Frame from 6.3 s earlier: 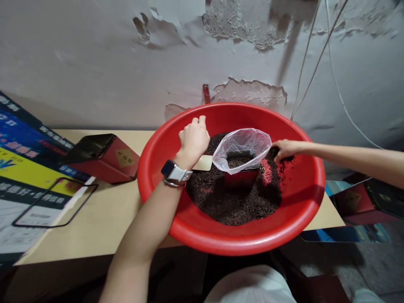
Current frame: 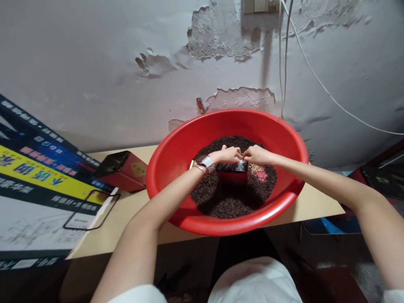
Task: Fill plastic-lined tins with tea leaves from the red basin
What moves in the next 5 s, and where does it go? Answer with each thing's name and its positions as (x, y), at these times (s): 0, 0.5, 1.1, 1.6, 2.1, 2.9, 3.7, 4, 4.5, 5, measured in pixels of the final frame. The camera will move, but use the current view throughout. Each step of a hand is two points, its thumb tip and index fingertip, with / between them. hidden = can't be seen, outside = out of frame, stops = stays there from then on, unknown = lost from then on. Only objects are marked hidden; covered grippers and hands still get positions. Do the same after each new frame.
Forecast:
red rectangular tea tin: (232, 174) (232, 174) (232, 174) (232, 174) (232, 174) (232, 174) (233, 175) (235, 174) (316, 143) outside
black tin lid with gold emblem: (194, 165) (206, 166) (203, 148) (224, 143) (236, 159) (232, 162) (234, 165) (234, 165) hidden hidden
left hand: (238, 159)/(242, 163) (204, 174)/(206, 174) (202, 149)/(198, 146) (215, 141)/(209, 136) (224, 156)/(218, 153) (224, 160)/(225, 160) (225, 164)/(227, 170) unknown
right hand: (245, 158)/(246, 163) (235, 160)/(242, 160) (236, 160)/(244, 162) (233, 156)/(243, 164) (241, 152)/(249, 155) (240, 155)/(244, 159) (243, 174)/(240, 153) (242, 175)/(239, 149) (307, 148)/(348, 108) unknown

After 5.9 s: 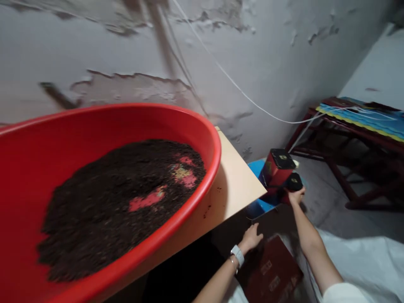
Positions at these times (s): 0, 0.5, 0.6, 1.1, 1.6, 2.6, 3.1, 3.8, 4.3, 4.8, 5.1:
red rectangular tea tin: (299, 193) (285, 191) (285, 191) hidden hidden hidden hidden hidden hidden hidden hidden
red rectangular tea tin: outside outside outside outside outside (136, 181) (126, 196) (117, 197) stops
black tin lid with gold emblem: outside outside outside outside outside (128, 159) (118, 180) (126, 185) (125, 188) (125, 186) (128, 184)

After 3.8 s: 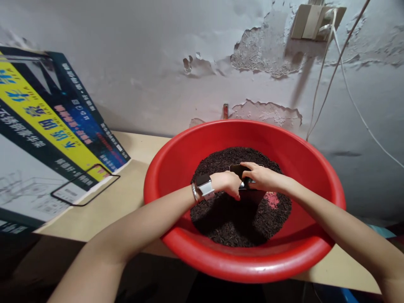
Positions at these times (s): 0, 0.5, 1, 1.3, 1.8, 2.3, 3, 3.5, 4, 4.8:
black tin lid with gold emblem: (245, 180) (245, 183) (245, 181) (246, 180) (246, 180) (245, 181) (246, 181) (256, 155) (278, 205) (278, 205)
left hand: (239, 201)/(234, 192) (238, 202)/(233, 196) (241, 203)/(235, 194) (241, 203)/(237, 195) (240, 202)/(236, 196) (241, 202)/(236, 194) (241, 201)/(236, 191) (251, 164)/(244, 161) (244, 172)/(245, 169) (248, 168)/(248, 168)
right hand: (250, 184)/(242, 180) (249, 187)/(243, 181) (249, 187)/(244, 183) (249, 188)/(245, 184) (249, 188)/(245, 184) (249, 187)/(244, 182) (249, 186)/(245, 182) (252, 159)/(256, 158) (260, 151)/(264, 148) (255, 176)/(252, 178)

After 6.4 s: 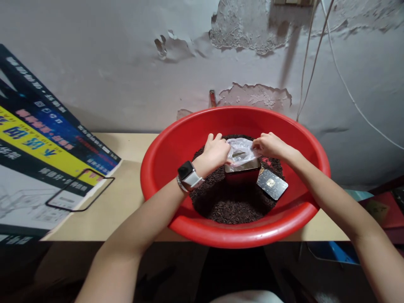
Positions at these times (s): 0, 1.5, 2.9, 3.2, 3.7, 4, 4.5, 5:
clear plastic liner bag: (241, 154) (242, 163) (238, 167) (241, 165) stops
right hand: (256, 151)/(251, 152) (258, 176)/(251, 163) (235, 165)/(234, 167) (251, 137)/(246, 139) (280, 167)/(274, 146) (276, 164)/(265, 144) (253, 145)/(248, 146) (207, 219)/(204, 196)

